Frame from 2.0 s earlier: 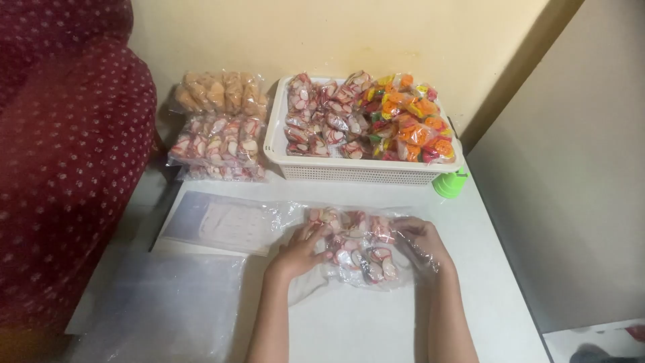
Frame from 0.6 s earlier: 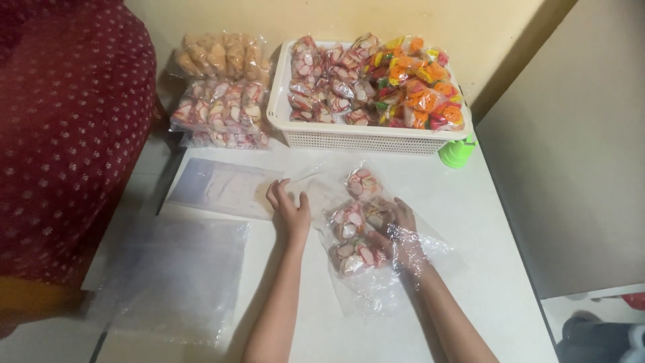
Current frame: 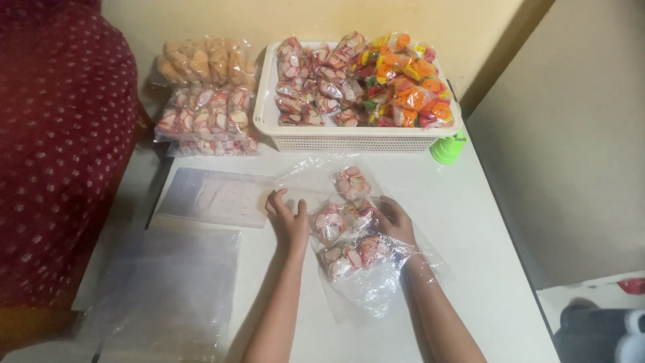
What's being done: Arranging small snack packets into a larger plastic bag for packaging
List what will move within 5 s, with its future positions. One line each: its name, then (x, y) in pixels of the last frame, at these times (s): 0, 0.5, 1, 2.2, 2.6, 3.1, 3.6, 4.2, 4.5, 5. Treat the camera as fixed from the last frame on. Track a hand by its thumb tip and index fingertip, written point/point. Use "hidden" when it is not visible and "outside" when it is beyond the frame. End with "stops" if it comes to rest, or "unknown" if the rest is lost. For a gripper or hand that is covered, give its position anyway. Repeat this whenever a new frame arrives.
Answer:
small red-and-white snack packet: (331, 223) (349, 222) (337, 221) (324, 184) (323, 181) (320, 170) (318, 173) (317, 172) hidden hidden
small red-and-white snack packet: (352, 184) (384, 191) (384, 191) (384, 191) (384, 191) (384, 191) (366, 181) (340, 176) (341, 180) (339, 173)
small red-and-white snack packet: (362, 216) (383, 221) stops
small red-and-white snack packet: (374, 250) (359, 256) stops
left hand: (302, 203)/(287, 191) (329, 201)/(321, 184) (334, 205)/(329, 188) (318, 173)/(314, 163) (318, 173)/(323, 164) (322, 172)/(331, 170) (313, 169)/(329, 165) (316, 171)/(330, 161) (327, 171)/(339, 164) (331, 174)/(340, 166)
right hand: (367, 210)/(378, 197) (379, 242)/(396, 222) (344, 239)/(342, 203) (321, 194)/(334, 194) (323, 200)/(328, 176) (316, 191)/(320, 176) (340, 202)/(349, 177) (335, 183)/(348, 163) (333, 202)/(336, 166) (338, 199)/(340, 177)

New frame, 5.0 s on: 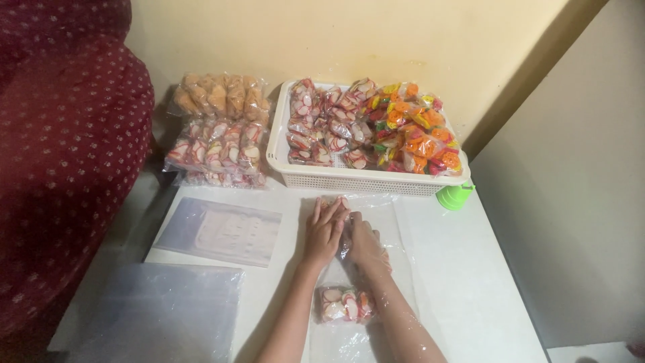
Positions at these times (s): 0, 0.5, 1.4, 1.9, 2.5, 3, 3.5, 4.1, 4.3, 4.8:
small red-and-white snack packet: (388, 265) (388, 265) (387, 247) (387, 236) (390, 238) (390, 238) (390, 238) (382, 223) (369, 215) (354, 211)
small red-and-white snack packet: (338, 305) (338, 305) (347, 264) (359, 250) (350, 264) stops
right hand: (346, 242)/(347, 219) (349, 236)/(354, 217) (331, 284)/(353, 246) (357, 269)/(375, 234) (346, 236)/(355, 214) (340, 232)/(346, 222) (342, 241)/(349, 218) (364, 246)/(367, 225) (354, 219)/(368, 207) (345, 236)/(358, 202)

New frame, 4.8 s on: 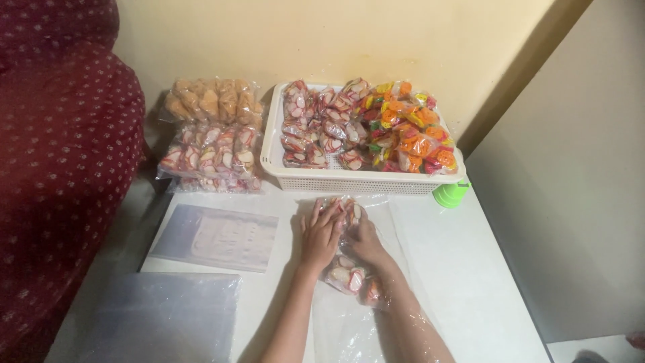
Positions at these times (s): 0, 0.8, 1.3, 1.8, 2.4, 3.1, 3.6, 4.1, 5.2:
large clear plastic bag: (358, 277) (358, 277) (358, 277) (358, 277) (358, 277) (365, 281) (370, 282) stops
small red-and-white snack packet: (345, 275) (345, 275) (343, 273) (368, 239) (371, 219) (372, 225) (378, 217) hidden hidden
small red-and-white snack packet: (372, 291) (372, 291) hidden hidden hidden hidden (387, 248) hidden (369, 234)
left hand: (340, 220)/(346, 214) (357, 215)/(363, 211) (356, 214)/(361, 212) (357, 214)/(362, 212) (356, 215)/(363, 211) (369, 214)/(373, 210) stops
right hand: (342, 239)/(355, 205) (339, 231)/(346, 205) (330, 289)/(339, 255) (363, 251)/(378, 235) (362, 232)/(378, 213) (367, 246)/(384, 226) (369, 262)/(375, 242) (364, 236)/(377, 210) (359, 244)/(378, 219)

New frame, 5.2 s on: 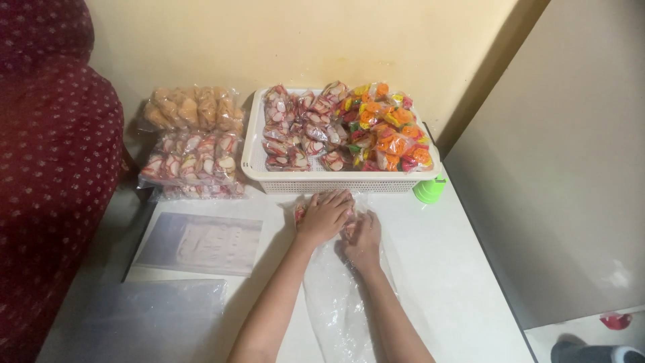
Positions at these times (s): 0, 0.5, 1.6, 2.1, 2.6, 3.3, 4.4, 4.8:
small red-and-white snack packet: (351, 230) (363, 225) (362, 208) stops
left hand: (349, 210)/(354, 204) (350, 209)/(354, 203) (349, 211)/(355, 204) (350, 210)/(356, 202) (306, 219)/(288, 203) (309, 226)/(303, 204) (307, 225)/(303, 202) (309, 231)/(305, 206)
right hand: (342, 240)/(360, 214) (367, 222)/(372, 224) (353, 224)/(374, 210) (357, 224)/(372, 212) (316, 239)/(316, 234) (306, 252)/(305, 236) (327, 238)/(330, 226) (324, 241)/(325, 224)

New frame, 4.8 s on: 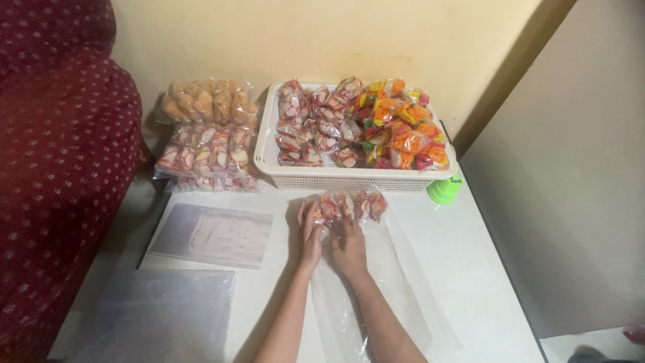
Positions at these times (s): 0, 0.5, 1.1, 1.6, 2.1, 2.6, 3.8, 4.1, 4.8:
large clear plastic bag: (363, 272) (365, 272) (366, 271) (364, 272) (363, 273) (364, 269) (347, 262) (346, 257) (354, 248)
small red-and-white snack packet: (313, 212) (314, 213) (315, 215) (315, 213) (313, 212) (310, 216) hidden hidden (274, 282)
small red-and-white snack packet: (377, 205) (376, 204) (374, 201) (375, 202) (375, 202) (371, 199) hidden hidden (283, 215)
left hand: (320, 227)/(316, 202) (324, 227)/(322, 203) (324, 229)/(317, 204) (322, 226)/(310, 203) (320, 225)/(309, 204) (320, 229)/(304, 210) (328, 220)/(327, 202) (319, 216)/(318, 207) (329, 224)/(319, 208)
right hand: (334, 238)/(336, 221) (341, 223)/(385, 210) (347, 223)/(354, 224) (329, 234)/(330, 226) (318, 243)/(312, 223) (316, 221)/(377, 202) (362, 264)/(352, 249) (417, 221)/(379, 225) (438, 228)/(425, 239)

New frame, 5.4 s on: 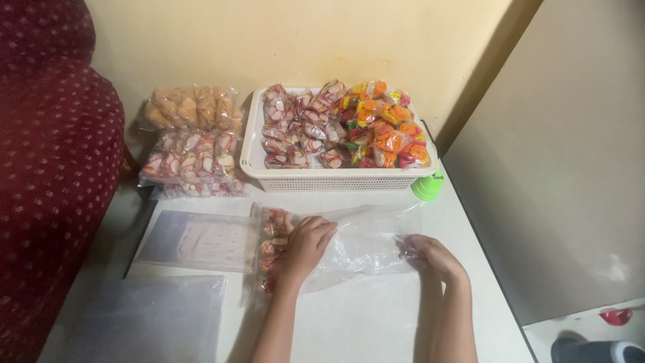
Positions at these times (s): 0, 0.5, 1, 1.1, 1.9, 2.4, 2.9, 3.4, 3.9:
small red-and-white snack packet: hidden hidden hidden hidden hidden hidden (308, 156) (387, 181) (430, 242)
left hand: (335, 230)/(337, 227) (335, 233)/(339, 231) (335, 231)/(339, 230) (336, 233)/(339, 231) (320, 171)/(329, 168) (299, 159)/(294, 158) (304, 154)/(310, 152) (362, 212)/(364, 195) (366, 236)/(363, 227)
right hand: (409, 239)/(398, 240) (426, 256)/(415, 260) (420, 228)/(402, 239) (417, 232)/(408, 235) (362, 167)/(357, 164) (310, 170)/(307, 162) (303, 165)/(307, 152) (377, 188)/(395, 165) (439, 231)/(435, 234)

